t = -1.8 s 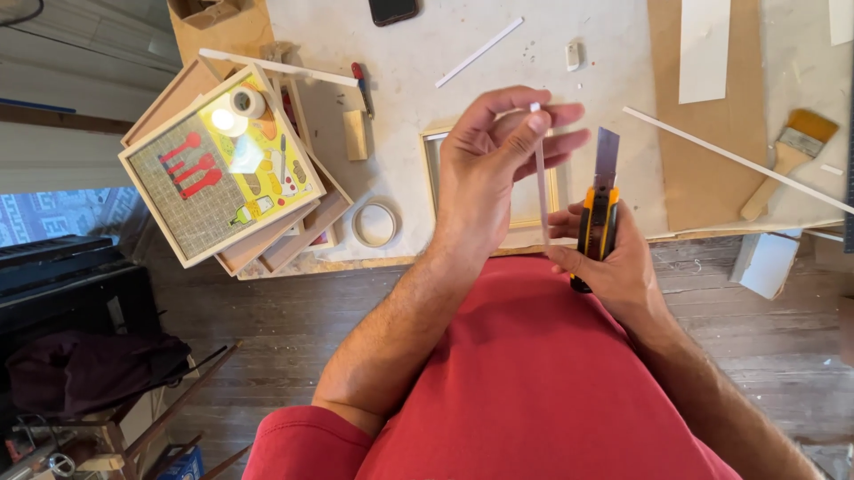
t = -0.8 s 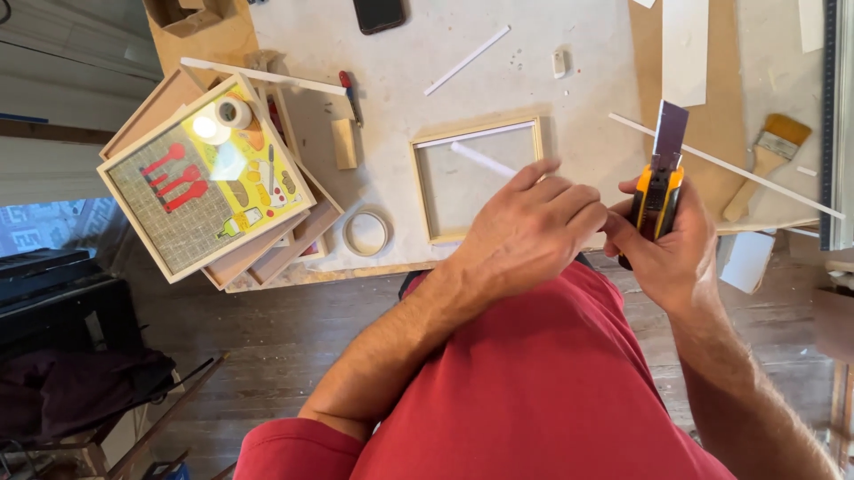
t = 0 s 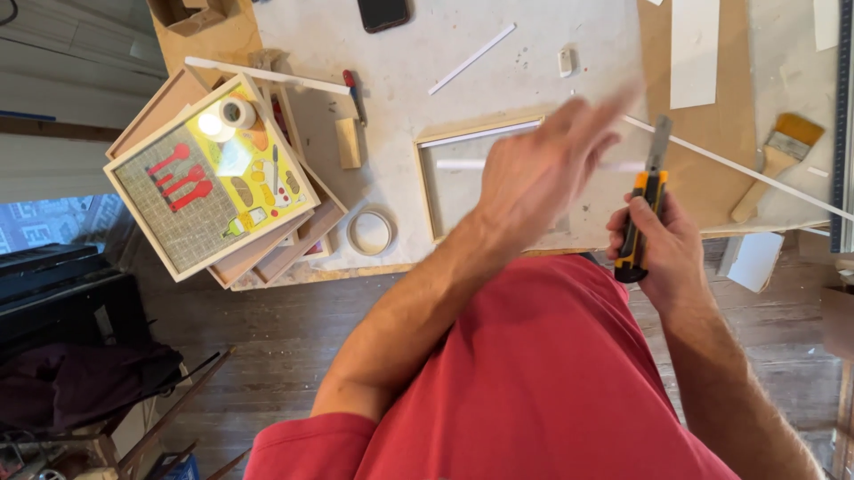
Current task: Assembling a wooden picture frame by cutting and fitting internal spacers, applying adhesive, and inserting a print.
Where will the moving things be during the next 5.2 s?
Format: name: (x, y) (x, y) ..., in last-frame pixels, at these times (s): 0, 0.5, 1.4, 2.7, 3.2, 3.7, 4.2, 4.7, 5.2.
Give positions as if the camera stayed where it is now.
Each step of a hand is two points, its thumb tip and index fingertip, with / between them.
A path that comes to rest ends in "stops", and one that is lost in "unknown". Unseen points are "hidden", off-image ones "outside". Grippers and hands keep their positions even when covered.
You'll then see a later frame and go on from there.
yellow and black utility knife: (646, 203) (694, 190) (667, 206) (625, 251) (629, 254) (651, 231) (672, 211) (619, 204) (617, 208)
thin white spacer strip: (478, 165) (475, 183) (451, 194) (470, 178) (473, 181) (473, 194) (577, 176) stops
left hand: (612, 138)/(632, 85) (609, 187)/(610, 175) (582, 209)/(596, 201) (600, 237)/(606, 230) (612, 240)/(614, 237) (619, 239)/(623, 229) (576, 184)/(575, 185) (580, 178)/(574, 189) (582, 180)/(580, 190)
right hand: (634, 198)/(629, 201) (647, 198)/(650, 195) (668, 207)/(679, 179) (602, 241)/(617, 236) (610, 245)/(623, 239) (648, 246)/(629, 240) (651, 233)/(649, 202) (611, 216)/(630, 176) (608, 223)/(628, 184)

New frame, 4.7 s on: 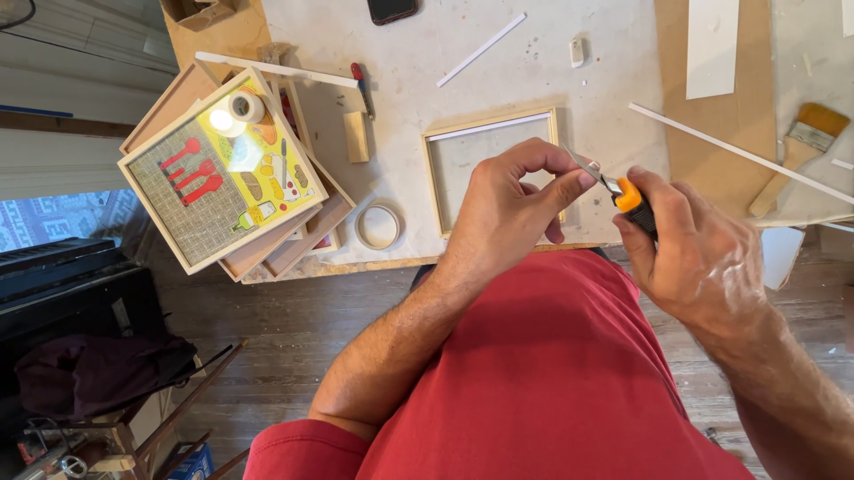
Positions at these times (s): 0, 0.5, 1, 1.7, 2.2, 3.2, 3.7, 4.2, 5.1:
yellow and black utility knife: (630, 201) (629, 206) (626, 204) (624, 211) (625, 212) (655, 171) (646, 190) stops
thin white spacer strip: (591, 167) (594, 172) (589, 173) (532, 214) (445, 244) (580, 178) (513, 178) (505, 218) (499, 226)
left hand: (589, 175)/(583, 187) (591, 177)/(589, 187) (589, 183)/(583, 185) (592, 192)/(590, 197) (596, 200)/(595, 203) (594, 182)/(591, 179) (459, 146)/(452, 145) (426, 238)/(406, 219) (439, 242)/(439, 235)
right hand: (621, 213)/(642, 173) (619, 221)/(640, 180) (621, 219)/(639, 181) (621, 219)/(634, 187) (622, 217)/(634, 185) (644, 190)/(665, 165) (564, 215)/(572, 200) (565, 207)/(564, 206) (560, 224)/(560, 215)

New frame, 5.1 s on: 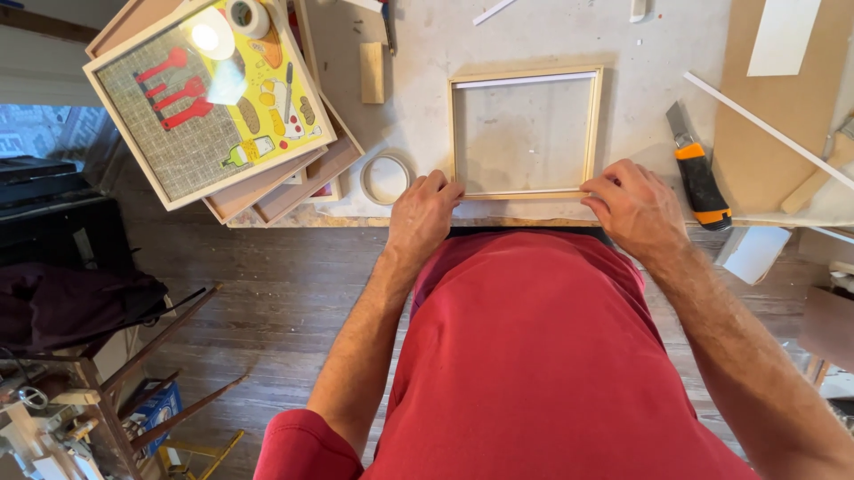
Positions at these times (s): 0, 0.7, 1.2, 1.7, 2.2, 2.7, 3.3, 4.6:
thin white spacer strip: (523, 80) (523, 80) (523, 80) (521, 82) (520, 88) (523, 81) (504, 116) (539, 177)
left hand: (455, 203)/(457, 196) (453, 202)/(456, 198) (455, 201)/(453, 200) (447, 161)/(438, 155) (446, 159)/(437, 153) (448, 158)/(443, 155) (524, 120)/(533, 102) (457, 181)/(451, 172)
right hand: (588, 198)/(590, 189) (581, 197)/(590, 189) (572, 193)/(585, 178) (588, 85)/(591, 82) (593, 87)/(599, 87) (600, 91)/(608, 76) (569, 174)/(574, 159) (641, 176)/(653, 167)

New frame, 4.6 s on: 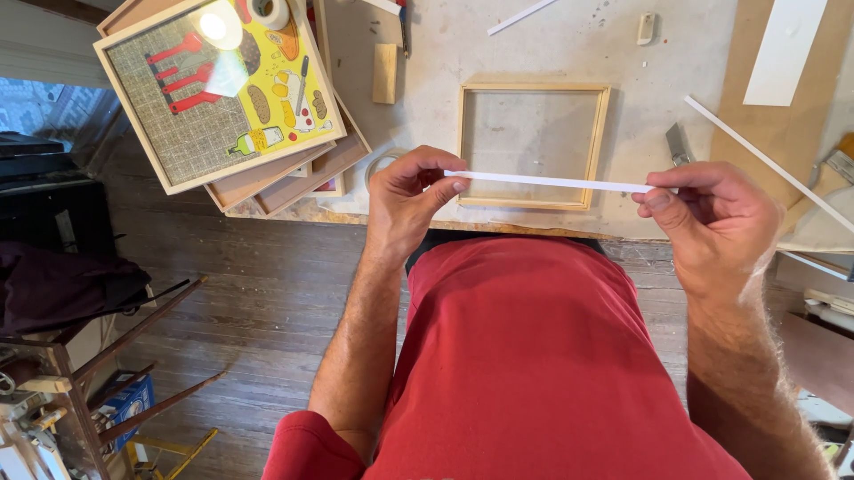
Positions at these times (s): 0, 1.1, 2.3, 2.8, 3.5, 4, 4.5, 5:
yellow and black utility knife: (679, 149) (679, 149) (679, 149) (679, 149) (687, 181) (675, 215) (649, 213) (601, 251)
thin white spacer strip: (547, 181) (557, 176) (568, 196) (555, 200) (580, 219) (544, 208) (468, 180) (457, 177)
left hand: (468, 180)/(462, 170) (461, 172)/(453, 165) (491, 196)/(490, 213) (443, 169)/(450, 184) (582, 223)/(595, 225) (572, 210)/(589, 208) (476, 185)/(481, 184) (563, 241)/(578, 230)
right hand: (646, 187)/(657, 179) (645, 183)/(663, 174) (655, 194)/(659, 187) (655, 192)/(657, 179) (669, 204)/(700, 173) (661, 194)/(662, 181) (645, 200)/(628, 193) (610, 238)/(605, 236)

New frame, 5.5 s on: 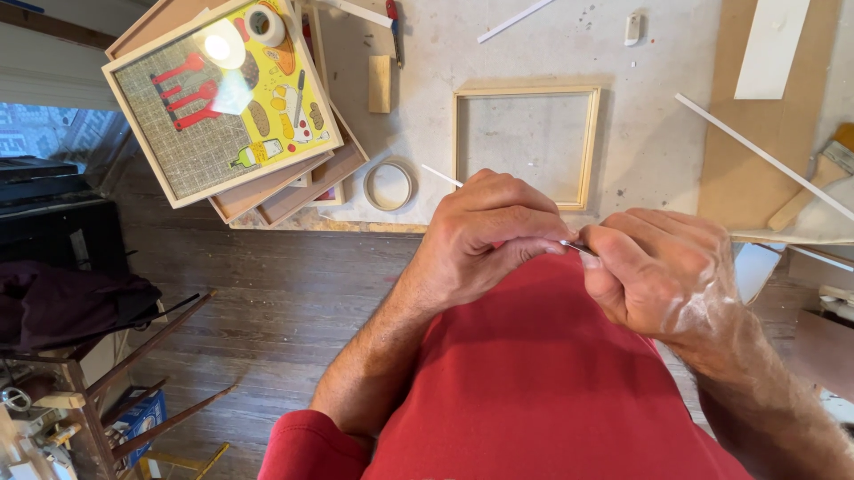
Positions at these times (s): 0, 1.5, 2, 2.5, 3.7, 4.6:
yellow and black utility knife: (582, 248) (644, 194) (587, 196) (583, 194) (590, 182) (588, 178)
thin white spacer strip: (450, 180) (544, 167) (546, 165) (543, 163) (554, 153) (553, 147)
left hand: (555, 243)/(568, 236) (542, 174)/(546, 180) (543, 174)/(539, 189) (543, 172)/(540, 179) (550, 160)/(548, 162) (548, 157)/(546, 155)
right hand: (605, 243)/(598, 242) (626, 207)/(635, 198) (579, 215)/(594, 175) (573, 215)/(592, 175) (576, 206)/(597, 163) (574, 198)/(596, 162)

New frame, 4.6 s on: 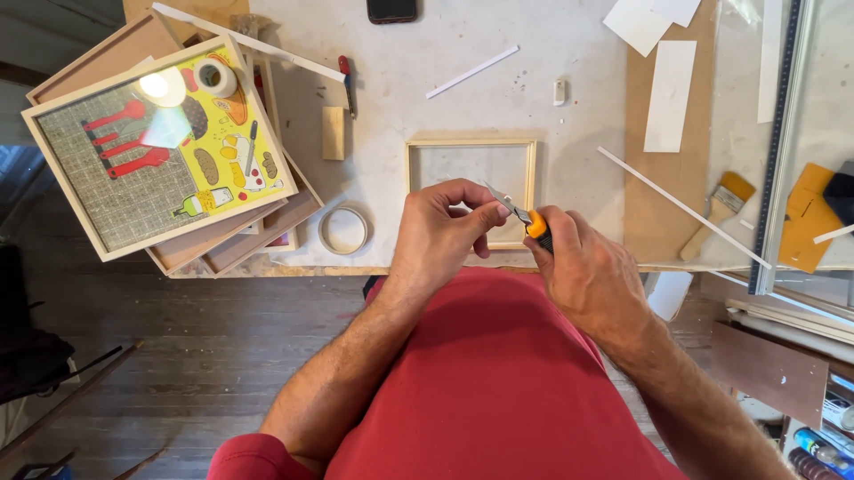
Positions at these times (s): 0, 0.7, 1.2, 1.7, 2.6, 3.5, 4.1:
yellow and black utility knife: (538, 227) (539, 222) (540, 221) (540, 224) (541, 226) (709, 194) (604, 235)
thin white spacer strip: (506, 200) (507, 195) (509, 193) (381, 260) (385, 264) (537, 195) (521, 201)
left hand: (502, 209)/(500, 207) (504, 204)/(500, 203) (506, 204)/(504, 202) (503, 204)/(504, 201) (508, 207)/(508, 206) (538, 200)/(535, 200) (455, 166)/(457, 161)
right hand: (526, 245)/(543, 212) (532, 236)/(544, 208) (532, 234)/(546, 205) (532, 235)/(547, 208) (531, 236)/(544, 209) (670, 187)/(667, 189) (561, 244)/(578, 226)

